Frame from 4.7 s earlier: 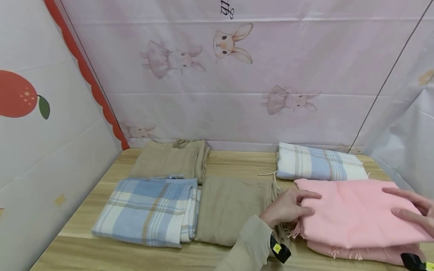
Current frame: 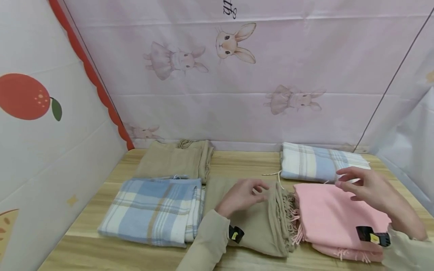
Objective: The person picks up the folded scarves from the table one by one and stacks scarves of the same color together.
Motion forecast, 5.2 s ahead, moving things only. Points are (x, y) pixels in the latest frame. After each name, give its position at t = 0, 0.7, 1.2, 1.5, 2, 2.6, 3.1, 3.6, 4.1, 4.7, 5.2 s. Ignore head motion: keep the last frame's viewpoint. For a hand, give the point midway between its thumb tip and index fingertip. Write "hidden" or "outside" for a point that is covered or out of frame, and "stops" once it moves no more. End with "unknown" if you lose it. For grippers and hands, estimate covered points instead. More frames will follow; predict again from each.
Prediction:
left hand: (264, 194) (250, 193) (242, 192) (237, 192) (230, 193) (219, 192) (219, 198) (221, 207) (224, 209) (222, 207) (216, 194)
right hand: (332, 179) (319, 182) (311, 185) (306, 185) (295, 186) (288, 187) (273, 201) (264, 215) (268, 212) (269, 206) (261, 188)

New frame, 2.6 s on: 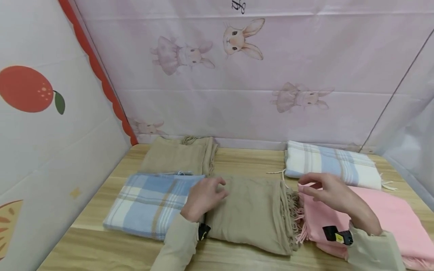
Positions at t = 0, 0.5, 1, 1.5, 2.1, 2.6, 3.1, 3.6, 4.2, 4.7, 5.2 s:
left hand: (223, 189) (223, 195) (225, 204) (227, 207) (226, 204) (220, 191) (211, 181) (204, 176) (197, 170) (190, 168) (186, 166)
right hand: (293, 186) (277, 200) (268, 214) (272, 210) (273, 205) (265, 187) (245, 178) (232, 167) (224, 164) (219, 162) (213, 160)

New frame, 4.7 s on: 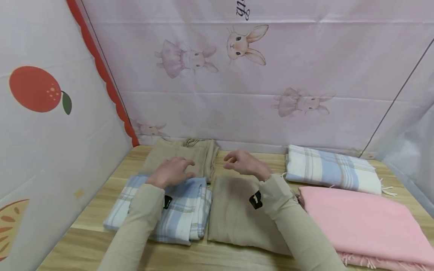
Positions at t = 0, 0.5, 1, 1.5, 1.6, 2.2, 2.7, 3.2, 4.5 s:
left hand: (192, 169) (188, 168) (179, 165) (174, 162) (173, 161) (168, 158) (164, 159) (163, 158) (159, 159)
right hand: (221, 164) (215, 162) (210, 159) (207, 159) (208, 159) (206, 158) (205, 161) (203, 161) (196, 160)

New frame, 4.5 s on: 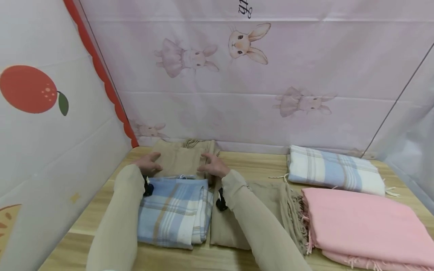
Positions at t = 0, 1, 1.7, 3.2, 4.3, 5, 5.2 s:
beige scarf with tassel tuft: (181, 160) (181, 159) (182, 156) (191, 148) (196, 152) (200, 155) (203, 155)
left hand: (158, 161) (158, 161) (158, 154) (163, 141) (168, 144) (172, 147) (173, 147)
right hand: (197, 161) (197, 164) (199, 159) (210, 148) (218, 149) (224, 152) (226, 153)

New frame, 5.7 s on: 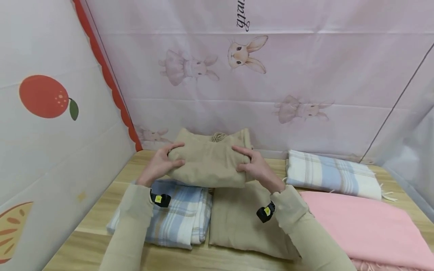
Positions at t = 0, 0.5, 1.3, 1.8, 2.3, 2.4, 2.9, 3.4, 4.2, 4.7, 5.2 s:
beige scarf with tassel tuft: (210, 160) (215, 161) (221, 168) (224, 172) (226, 176) (227, 177) (232, 181) (235, 185) (243, 191) (249, 198) (250, 202)
left hand: (181, 153) (185, 154) (191, 161) (193, 165) (195, 168) (196, 169) (200, 173) (202, 177) (209, 182) (214, 188) (217, 193)
right hand: (231, 157) (236, 159) (243, 165) (246, 169) (250, 172) (251, 173) (256, 177) (260, 181) (268, 186) (273, 193) (276, 197)

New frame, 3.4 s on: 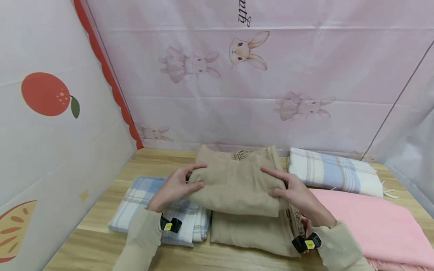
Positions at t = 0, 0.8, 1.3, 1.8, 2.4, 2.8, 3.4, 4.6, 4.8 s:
beige scarf with tassel tuft: (237, 182) (245, 188) (251, 195) (251, 199) (255, 206) (254, 210) (255, 212) (252, 215) (252, 215)
left hand: (203, 174) (210, 179) (215, 186) (218, 190) (221, 200) (217, 204) (217, 209) (218, 215) (219, 216)
right hand: (261, 179) (269, 184) (274, 190) (277, 194) (281, 199) (281, 202) (282, 213) (281, 218) unknown

